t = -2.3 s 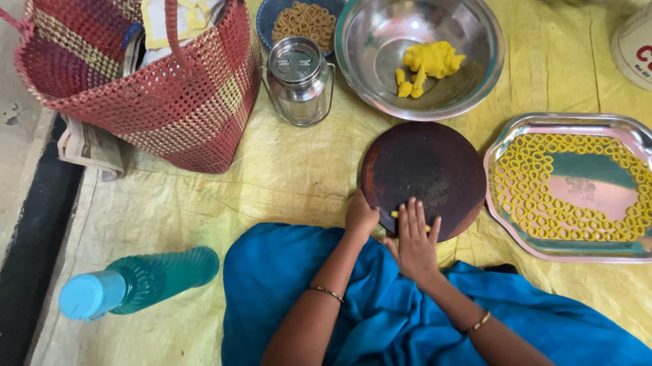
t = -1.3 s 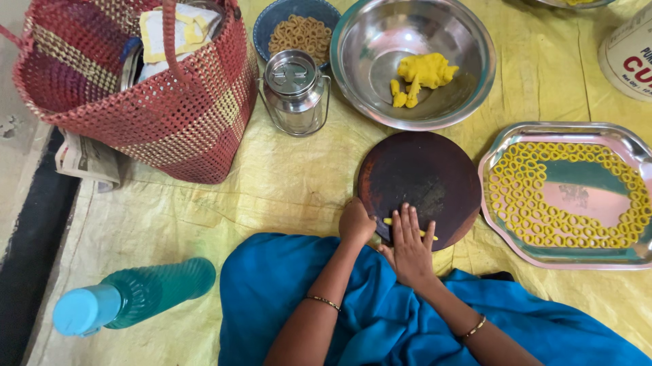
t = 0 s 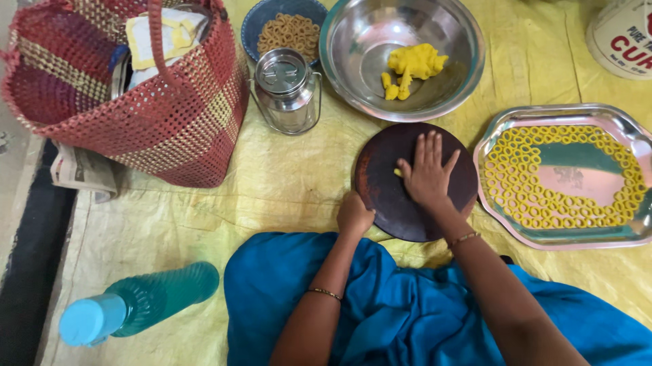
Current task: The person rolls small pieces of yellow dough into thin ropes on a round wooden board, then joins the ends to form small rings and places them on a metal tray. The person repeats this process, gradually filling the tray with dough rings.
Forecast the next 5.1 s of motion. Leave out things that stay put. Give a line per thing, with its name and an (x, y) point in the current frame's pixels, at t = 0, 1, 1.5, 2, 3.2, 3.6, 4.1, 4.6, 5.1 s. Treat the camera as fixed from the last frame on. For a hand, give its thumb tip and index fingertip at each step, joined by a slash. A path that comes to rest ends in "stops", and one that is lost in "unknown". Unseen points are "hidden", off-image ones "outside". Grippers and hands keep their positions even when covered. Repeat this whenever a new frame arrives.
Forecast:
yellow dough rope: (421, 177) (426, 174) (412, 212) (423, 179) (412, 186) (410, 211) (415, 182) (416, 208) (416, 181)
left hand: (374, 209)/(359, 199) (377, 205)/(364, 200) (359, 177)/(344, 175) (365, 182)/(365, 188) (346, 175)/(341, 173) (346, 173)/(340, 171) (344, 174)/(344, 173) (338, 172)/(335, 168) (349, 172)/(349, 168)
right hand: (399, 161)/(421, 135) (406, 140)/(426, 127) (366, 222)/(384, 189) (396, 141)/(421, 121) (366, 169)/(377, 139) (359, 223)/(369, 188) (359, 169)/(363, 138) (365, 200)/(374, 166) (421, 182)/(429, 165)

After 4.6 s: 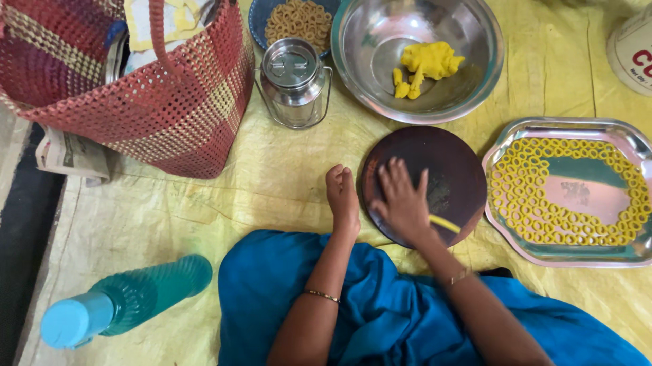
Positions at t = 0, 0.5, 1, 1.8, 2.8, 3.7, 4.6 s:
yellow dough rope: (426, 217) (428, 188) (424, 200) (446, 224) (461, 200) stops
short yellow dough strip: hidden hidden hidden (428, 230) (438, 134) hidden hidden
left hand: (347, 171)/(343, 166) (358, 172)/(358, 167) (414, 212)/(421, 189) (437, 213)/(439, 211) (411, 115)/(413, 115) (406, 185)/(406, 185) (395, 190)/(397, 186)
right hand: (372, 202)/(384, 168) (432, 189)/(442, 172) (427, 203)/(432, 187) (451, 211)/(445, 202) (440, 219)/(457, 205) (424, 227)/(442, 209) (436, 221)/(438, 220)

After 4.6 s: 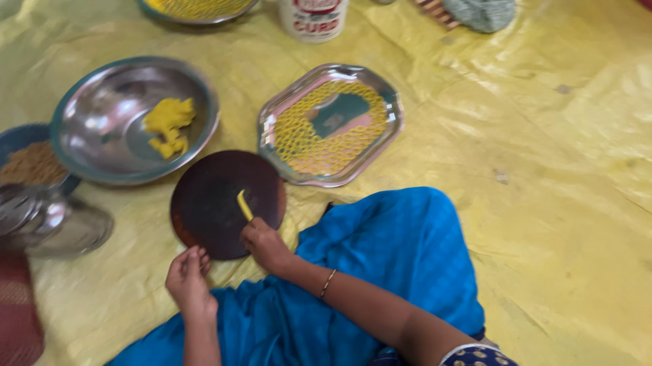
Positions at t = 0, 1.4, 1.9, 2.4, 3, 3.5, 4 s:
yellow dough rope: (243, 205) (243, 205) (243, 205) (246, 213) (240, 215) (235, 217) (225, 227)
left hand: (194, 252)/(195, 248) (96, 298)/(99, 289) (103, 292)/(105, 284) (127, 271)/(131, 264) (135, 268)/(139, 263) (144, 265)/(150, 259) (147, 265)/(153, 259)
right hand: (246, 242)/(246, 241) (186, 274)/(181, 263) (165, 295)/(166, 287) (247, 218)/(246, 201) (240, 205)/(238, 193) (232, 221)/(226, 220) (227, 222)/(222, 219)

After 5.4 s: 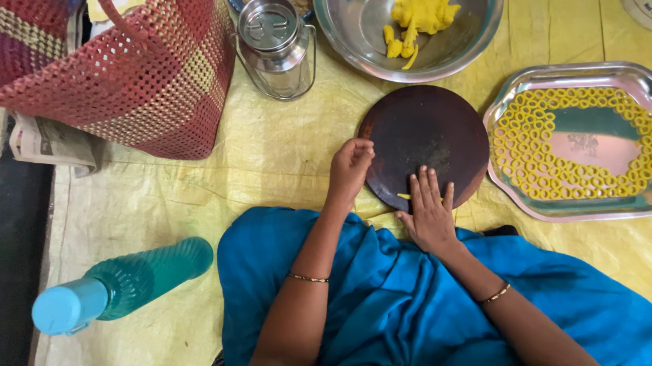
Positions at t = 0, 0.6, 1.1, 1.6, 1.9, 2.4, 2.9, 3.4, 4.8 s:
yellow dough rope: (419, 198) (423, 157) (416, 182) (434, 130) (421, 170) (424, 161) (422, 157) (430, 179) (422, 165)
left hand: (372, 150)/(372, 145) (374, 150)/(375, 146) (376, 150)/(376, 145) (376, 151)/(375, 147) (376, 151)/(375, 147) (376, 152)/(375, 149) (374, 153)/(374, 149) (442, 190)/(429, 151) (467, 158)/(451, 116)
right hand: (396, 209)/(415, 173) (406, 130)/(435, 95) (394, 187)/(416, 151) (421, 115)/(456, 86) (394, 199)/(416, 163) (420, 150)/(446, 125) (417, 143)/(442, 115) (471, 186)/(505, 170) (495, 167)/(521, 159)

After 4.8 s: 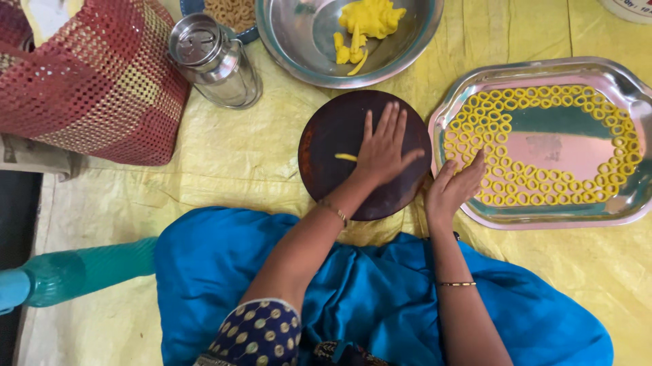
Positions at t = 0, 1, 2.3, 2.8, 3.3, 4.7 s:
yellow dough rope: (370, 161) (368, 159) (371, 151) (367, 196) (367, 156) (360, 156)
left hand: (421, 152)/(402, 109) (399, 147)/(379, 107) (388, 125)/(372, 89) (376, 224)/(364, 176) (377, 131)/(360, 93) (371, 144)/(361, 106)
right hand: (451, 162)/(483, 152) (447, 163)/(475, 152) (440, 165)/(468, 150) (436, 165)/(467, 151) (435, 168)/(464, 153) (429, 169)/(455, 151)

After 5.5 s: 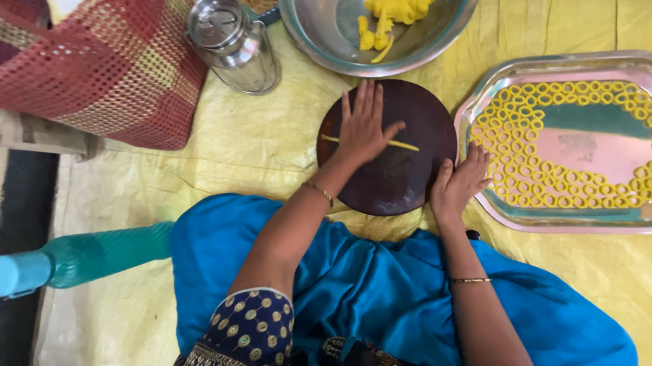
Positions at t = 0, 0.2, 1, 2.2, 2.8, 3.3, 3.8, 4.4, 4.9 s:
yellow dough rope: (370, 140) (372, 136) (371, 153) (377, 139) (378, 175) (382, 136) (376, 175) (383, 143) (384, 172)
left hand: (403, 123)/(377, 85) (406, 115)/(381, 76) (430, 151)/(412, 104) (452, 119)/(432, 73) (447, 200)/(436, 153) (462, 112)/(441, 68) (443, 214)/(441, 164) (451, 124)/(429, 83) (443, 199)/(436, 150)
right hand: (447, 161)/(475, 143) (448, 160)/(477, 143) (454, 161)/(483, 145) (470, 165)/(495, 153) (509, 165)/(531, 154) (496, 165)/(519, 152) (509, 168)/(524, 154) (495, 167)/(507, 153) (491, 164)/(507, 150)

